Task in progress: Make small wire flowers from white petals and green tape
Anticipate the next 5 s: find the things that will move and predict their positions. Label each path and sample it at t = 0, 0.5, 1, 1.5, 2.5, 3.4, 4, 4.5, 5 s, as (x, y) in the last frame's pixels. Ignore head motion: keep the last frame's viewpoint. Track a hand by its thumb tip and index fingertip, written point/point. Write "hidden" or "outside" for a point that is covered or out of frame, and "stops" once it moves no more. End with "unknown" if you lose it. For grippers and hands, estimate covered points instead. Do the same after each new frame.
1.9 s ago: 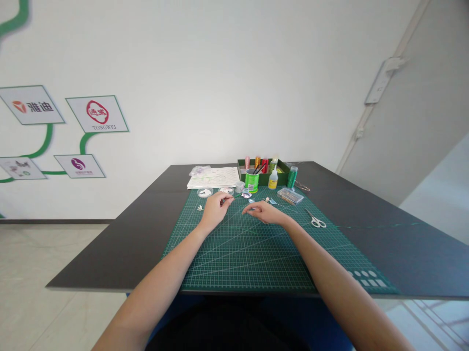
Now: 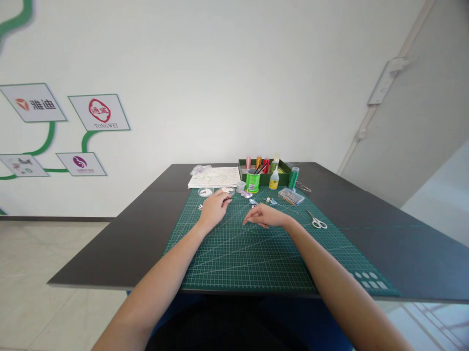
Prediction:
green-wrapped wire stem with white petals: (235, 194) (235, 195) (236, 196) (239, 200) (246, 209) (255, 221) (254, 209) (249, 204) (249, 203)
left hand: (230, 200)/(232, 200) (229, 201)/(232, 201) (229, 202)/(232, 202) (231, 204)/(233, 204) (236, 210)/(239, 212) (246, 221)/(248, 223) (246, 213)/(246, 214) (243, 209)/(244, 201) (243, 206)/(245, 205)
right hand: (248, 221)/(244, 226) (248, 221)/(244, 225) (247, 220)/(243, 225) (248, 215)/(239, 214) (256, 208)/(245, 201) (257, 202)/(247, 196) (250, 208)/(243, 204) (249, 212)/(243, 210) (248, 213)/(241, 210)

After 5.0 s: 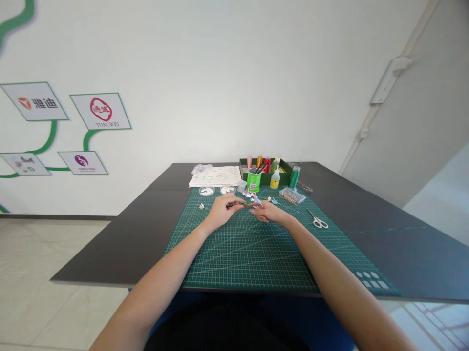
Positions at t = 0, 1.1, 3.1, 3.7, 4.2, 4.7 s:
green-wrapped wire stem with white petals: (250, 202) (239, 191) stops
left hand: (244, 205)/(246, 204) (237, 197)/(237, 195) stops

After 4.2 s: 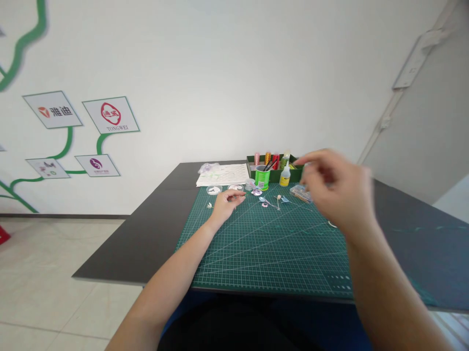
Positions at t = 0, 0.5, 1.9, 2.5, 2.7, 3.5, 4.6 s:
green-wrapped wire stem with white petals: (248, 190) (247, 190) (261, 208) (269, 214) (269, 212) (256, 195) (245, 187)
left hand: (245, 198)/(245, 195) (246, 197)/(246, 193) (251, 210)/(254, 211) (259, 215)/(262, 216) (259, 213)/(261, 214) (251, 201)/(251, 200) (239, 193)/(240, 190)

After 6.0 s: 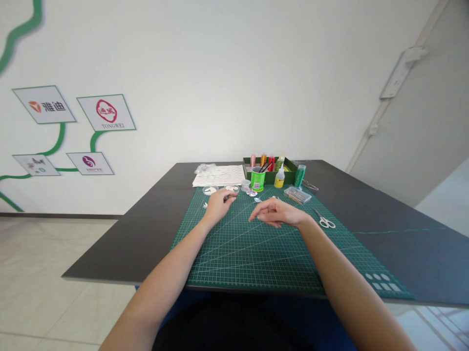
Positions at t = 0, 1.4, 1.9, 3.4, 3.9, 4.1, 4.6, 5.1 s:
green-wrapped wire stem with white petals: (241, 192) (247, 202) (261, 221) (256, 198) (243, 186) (240, 184) (231, 179) (226, 178)
left hand: (234, 199)/(238, 196) (236, 204)/(241, 204) (250, 219)/(255, 221) (249, 202)/(249, 201) (239, 193)/(241, 188) (236, 191)/(238, 187) (230, 188)/(229, 183) (226, 186)/(225, 181)
right hand: (259, 218)/(251, 221) (271, 208)/(257, 203) (276, 189)/(266, 181) (257, 201)/(253, 196) (256, 205)/(250, 201) (254, 206)/(249, 205) (258, 201)/(251, 196) (269, 193)/(263, 189)

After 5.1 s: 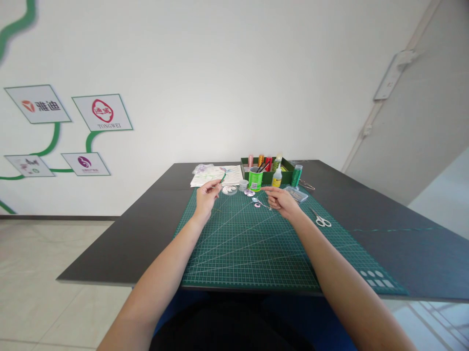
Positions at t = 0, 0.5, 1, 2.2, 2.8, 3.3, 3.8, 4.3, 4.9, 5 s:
green-wrapped wire stem with white petals: (224, 177) (234, 182) (240, 190) (238, 192) (244, 202) (251, 208) (252, 209) (251, 208) (247, 205) (247, 204)
left hand: (223, 186)/(222, 181) (230, 190)/(231, 186) (235, 195)/(236, 191) (231, 199)/(235, 198) (236, 207)/(241, 206) (240, 209)/(245, 209) (240, 209)/(245, 210) (239, 209)/(244, 210) (235, 207)/(241, 208) (235, 206)/(240, 207)
right hand: (265, 193)/(260, 189) (266, 193)/(268, 182) (238, 205)/(235, 196) (243, 207)/(237, 207) (248, 202)/(242, 204) (254, 198)/(246, 196) stops

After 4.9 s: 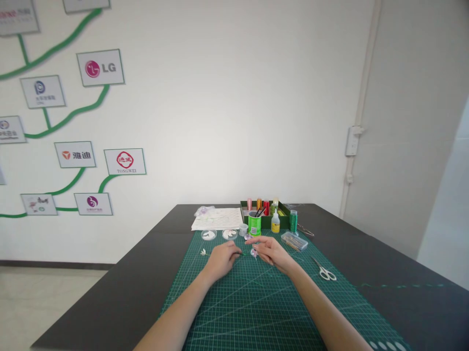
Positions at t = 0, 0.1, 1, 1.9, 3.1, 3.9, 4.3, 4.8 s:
green-wrapped wire stem with white petals: (248, 253) (248, 252) (247, 250) (258, 267) (251, 247) (241, 237) (241, 234) (239, 233)
left hand: (237, 255)/(243, 255) (237, 254)/(242, 255) (236, 254)/(241, 255) (250, 271)/(252, 269) (246, 254)/(245, 253) (239, 244)/(239, 242) (239, 243)/(240, 239) (236, 240)/(237, 237)
right hand: (252, 245)/(246, 244) (253, 246)/(246, 245) (251, 250)/(244, 249) (260, 237)/(253, 235) (253, 249)/(249, 248) (249, 254)/(246, 256) stops

